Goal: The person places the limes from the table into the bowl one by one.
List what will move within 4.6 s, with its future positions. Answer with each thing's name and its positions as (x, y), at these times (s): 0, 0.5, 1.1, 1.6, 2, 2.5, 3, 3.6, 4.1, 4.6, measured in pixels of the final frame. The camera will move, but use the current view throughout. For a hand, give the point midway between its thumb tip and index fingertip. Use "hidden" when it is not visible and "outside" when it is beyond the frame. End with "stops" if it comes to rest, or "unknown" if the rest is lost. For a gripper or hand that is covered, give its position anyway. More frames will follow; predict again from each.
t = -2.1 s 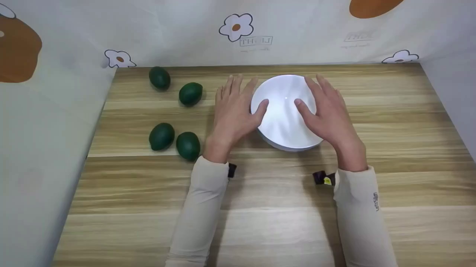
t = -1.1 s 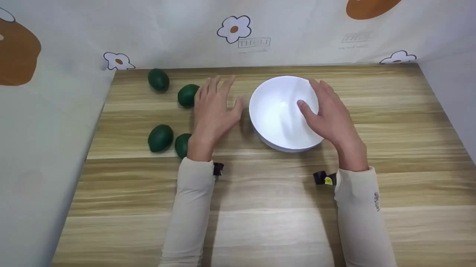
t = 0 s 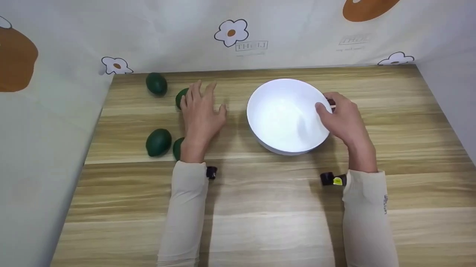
left hand: (216, 96) (215, 97) (212, 97) (207, 97) (196, 97) (196, 98) (195, 100) stops
right hand: (316, 102) (319, 105) (321, 108) stops

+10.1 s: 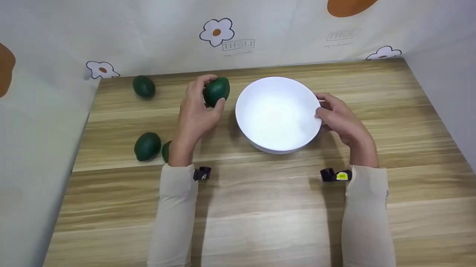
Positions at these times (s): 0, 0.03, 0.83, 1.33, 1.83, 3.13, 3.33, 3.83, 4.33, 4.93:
dark green lime: (216, 91) (216, 91) (221, 90) (226, 89) (230, 89) (246, 92) (248, 93) (251, 94) (255, 97) (259, 99)
left hand: (218, 92) (218, 92) (223, 90) (228, 90) (231, 90) (248, 93) (250, 94) (252, 95) (257, 98) (261, 100)

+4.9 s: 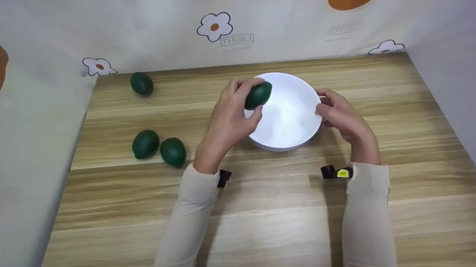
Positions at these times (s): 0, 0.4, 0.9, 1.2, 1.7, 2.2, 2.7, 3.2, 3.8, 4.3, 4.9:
dark green lime: (257, 95) (261, 96) (265, 98) (268, 100) (267, 120) stops
left hand: (260, 97) (263, 98) (267, 101) (270, 102) (272, 99) (271, 99) (272, 100) (270, 101) (264, 105) (251, 105) (236, 108)

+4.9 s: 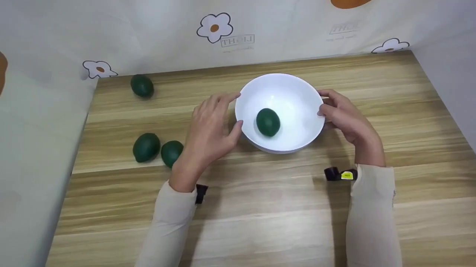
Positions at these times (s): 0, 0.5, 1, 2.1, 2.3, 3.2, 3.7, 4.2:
left hand: (237, 110) (222, 114) (206, 125) (179, 143) (180, 146) (180, 154) stops

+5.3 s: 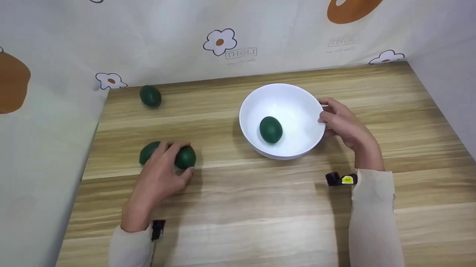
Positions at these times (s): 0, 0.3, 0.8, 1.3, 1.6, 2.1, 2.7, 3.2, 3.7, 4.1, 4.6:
dark green lime: (185, 157) (188, 156) (192, 153) (199, 146) (202, 143) (208, 137) (215, 131) (216, 126) (219, 123) (219, 119) (221, 117)
left hand: (188, 158) (193, 157) (197, 154) (204, 147) (207, 144) (213, 138) (220, 132) (220, 127) (223, 124) (223, 121) (225, 119)

